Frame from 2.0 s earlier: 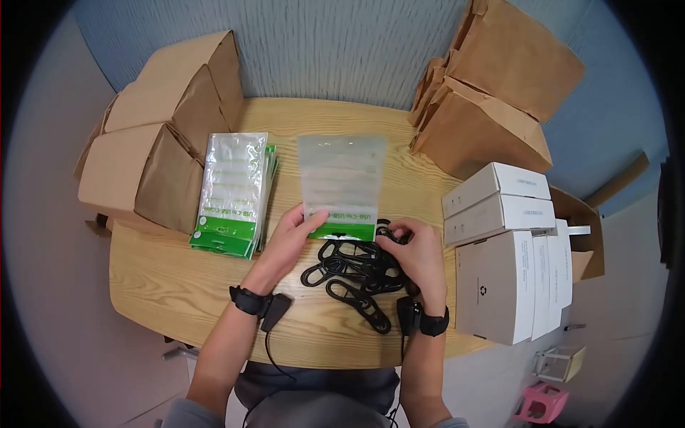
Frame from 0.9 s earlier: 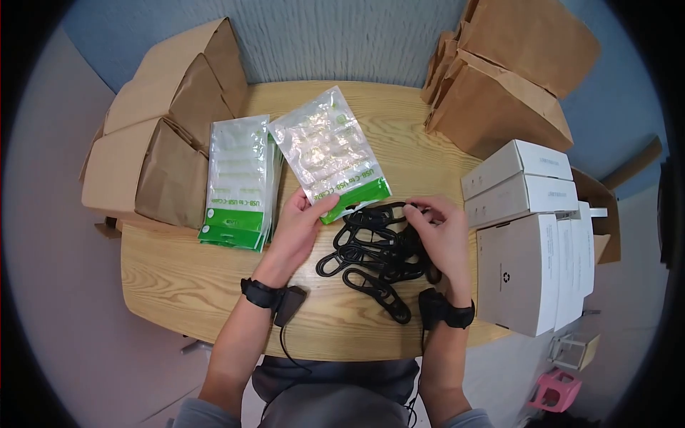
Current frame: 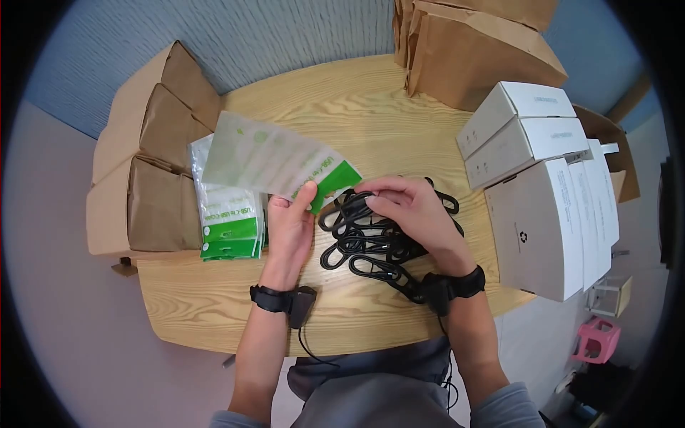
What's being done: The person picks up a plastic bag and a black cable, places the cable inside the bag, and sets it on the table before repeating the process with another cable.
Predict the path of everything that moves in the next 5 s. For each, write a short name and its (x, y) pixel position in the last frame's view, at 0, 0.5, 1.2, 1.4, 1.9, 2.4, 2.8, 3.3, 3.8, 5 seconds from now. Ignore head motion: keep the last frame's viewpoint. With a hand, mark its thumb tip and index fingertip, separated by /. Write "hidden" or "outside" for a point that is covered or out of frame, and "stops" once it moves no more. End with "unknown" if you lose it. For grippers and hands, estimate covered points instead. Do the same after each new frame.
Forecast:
clear plastic bag with green header: (280, 163) (285, 151) (285, 157) (288, 155) (304, 152) (303, 156) (302, 156) (308, 155) (306, 157) (321, 147)
coiled black cable: (362, 200) (352, 200) (338, 189) (339, 195) (347, 180) (344, 174) (340, 175) (346, 169) (343, 174) (329, 154)
left hand: (309, 182)/(308, 166) (300, 182)/(299, 169) (311, 183)/(309, 169) (312, 183)/(309, 169) (324, 188)/(324, 174) (330, 193)/(325, 176) (328, 192)/(323, 175) (338, 198)/(332, 182) (339, 202)/(336, 187) (332, 196)/(335, 183)
right hand: (372, 202)/(360, 190) (375, 192)/(375, 185) (366, 198)/(360, 178) (354, 207)/(351, 196) (362, 198)/(358, 189) (363, 195)/(360, 185) (358, 203)/(356, 200) (365, 195)/(359, 189) (360, 203)/(357, 199) (354, 213)/(347, 199)

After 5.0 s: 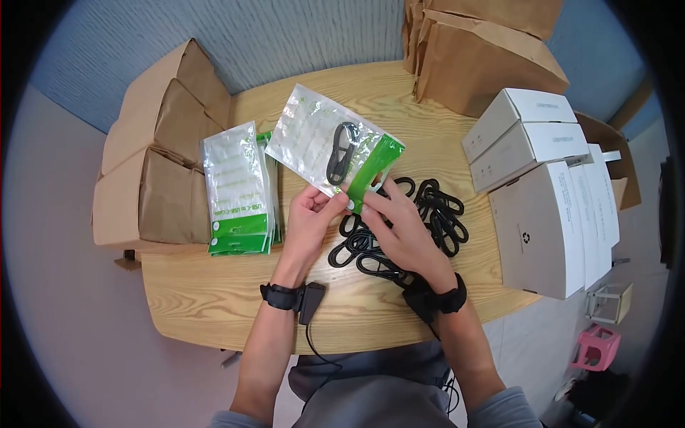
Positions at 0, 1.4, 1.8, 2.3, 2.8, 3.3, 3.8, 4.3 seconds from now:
clear plastic bag with green header: (334, 147) (367, 177) (371, 162) (364, 168) (333, 145) stops
coiled black cable: (341, 153) (362, 183) (364, 168) (347, 191) (344, 183) (354, 185) (356, 188) (360, 185)
left hand: (343, 195)/(345, 182) (328, 195)/(340, 185) (317, 184)/(331, 174) (317, 186)/(329, 177) (309, 179)/(323, 172) (318, 182)/(328, 176) (330, 188)/(334, 173) (326, 184)/(329, 175)
right hand: (365, 211)/(358, 197) (396, 183)/(392, 185) (402, 182)/(401, 187) (385, 191)/(388, 184) (379, 191)/(377, 182) (387, 184)/(384, 177) (385, 187)/(383, 179) (393, 180)/(389, 173)

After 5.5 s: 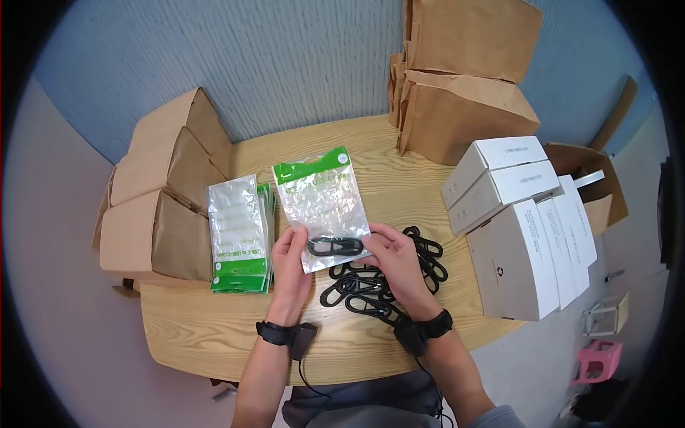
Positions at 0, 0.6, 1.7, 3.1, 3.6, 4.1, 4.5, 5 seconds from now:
clear plastic bag with green header: (322, 209) (336, 203) (358, 214) (338, 199) (339, 203) (346, 209) (350, 209) (357, 207)
coiled black cable: (335, 246) (337, 242) (351, 248) (344, 240) (341, 244) (338, 248) (341, 248) (353, 248)
left hand: (301, 227)/(310, 226) (303, 229)/(313, 219) (322, 239)/(323, 236) (313, 233)/(314, 231) (307, 230)/(314, 226) (318, 235)/(319, 221) (323, 236)/(317, 216) (331, 238)/(332, 229)
right hand: (366, 238)/(358, 232) (364, 237)/(358, 227) (370, 235)/(366, 231) (372, 234)/(371, 228) (364, 235)/(361, 233) (352, 247)/(353, 231) (356, 245)/(354, 231) (370, 235)/(364, 228)

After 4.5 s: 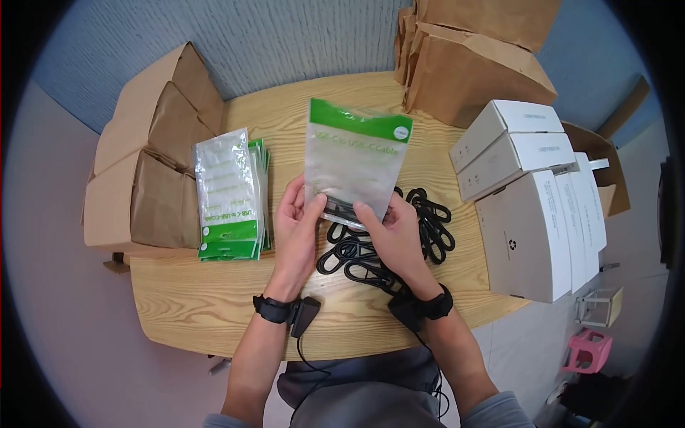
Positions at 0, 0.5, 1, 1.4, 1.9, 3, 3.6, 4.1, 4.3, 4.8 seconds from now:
clear plastic bag with green header: (353, 165) (362, 161) (344, 144) (336, 126) (336, 119) stops
coiled black cable: (341, 210) (355, 209) (343, 190) (340, 152) (342, 146) stops
clear plastic bag with green header: (225, 189) (225, 189) (225, 189) (225, 189) (225, 189) (225, 189) (225, 189) (250, 146) (275, 157) (361, 193)
left hand: (322, 195)/(315, 173) (331, 197)/(332, 187) (299, 183)/(309, 174) (285, 182)/(296, 171) (281, 183)/(294, 172) (262, 198)/(280, 171) (260, 185)/(292, 172) (271, 187)/(298, 178) (280, 186)/(302, 177) (301, 183)/(327, 178)
right hand: (359, 206)/(357, 190) (375, 195)/(368, 187) (374, 190)/(371, 181) (360, 137)/(362, 137) (367, 141)/(376, 132) (245, 261)/(234, 240) (242, 192)/(244, 163) (291, 130)/(289, 119) (310, 125)/(315, 108) (405, 172)/(406, 155)

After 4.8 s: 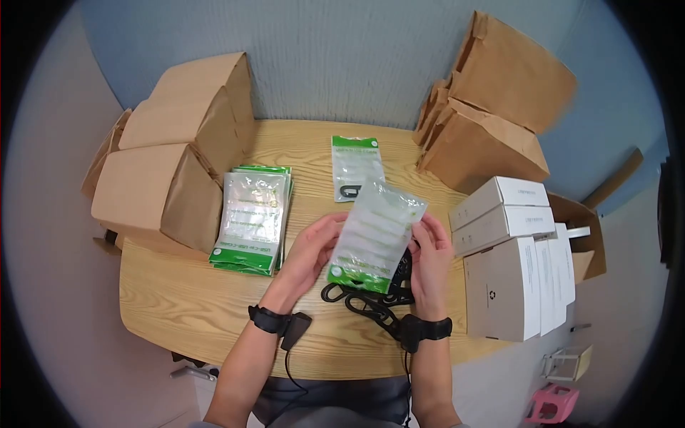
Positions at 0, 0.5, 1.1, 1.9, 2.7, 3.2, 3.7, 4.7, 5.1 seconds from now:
clear plastic bag with green header: (376, 235) (350, 218) (312, 200) (304, 193) (300, 196) (316, 206) (300, 206) (315, 210) (319, 211)
coiled black cable: hidden hidden (399, 244) (391, 237) (365, 249) (361, 241) (346, 235) (350, 227) (349, 229)
left hand: (333, 218)/(351, 218) (345, 240)/(351, 233) (323, 221)/(324, 213) (319, 219)/(318, 205) (325, 224)/(321, 213) (348, 236)/(337, 217) (332, 230)/(321, 212) (344, 238)/(332, 217) (343, 239)/(332, 219)
right hand: (417, 224)/(419, 211) (385, 242)/(382, 227) (391, 235)/(395, 222) (395, 234)/(385, 229) (375, 246)/(366, 243) (375, 244)/(371, 237) (358, 260)/(356, 246) (363, 256)/(353, 261) (364, 253)/(354, 258)

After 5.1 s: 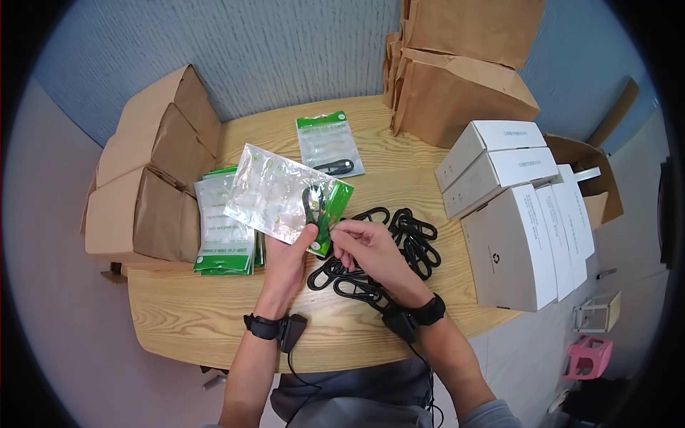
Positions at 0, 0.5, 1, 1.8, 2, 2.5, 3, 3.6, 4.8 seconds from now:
clear plastic bag with green header: (288, 199) (290, 198) (296, 198) (295, 194) (298, 195) (302, 200) (309, 199) (323, 205) (355, 188)
coiled black cable: (315, 212) (318, 212) (324, 206) (324, 202) (324, 200) (322, 208) (325, 209) (329, 205) (360, 193)
left hand: (310, 224)/(300, 205) (313, 227)/(304, 206) (305, 218)/(306, 206) (319, 230)/(319, 215) (320, 228)/(319, 211) (304, 220)/(309, 207) (316, 226)/(316, 212) (325, 236)/(329, 227) (288, 209)/(288, 190)
right hand: (334, 234)/(326, 242) (334, 236)/(329, 245) (343, 226)/(335, 225) (344, 233)/(339, 221) (345, 232)/(340, 215) (344, 233)/(340, 220) (348, 232)/(351, 216) (342, 240)/(352, 234) (405, 195)/(401, 184)

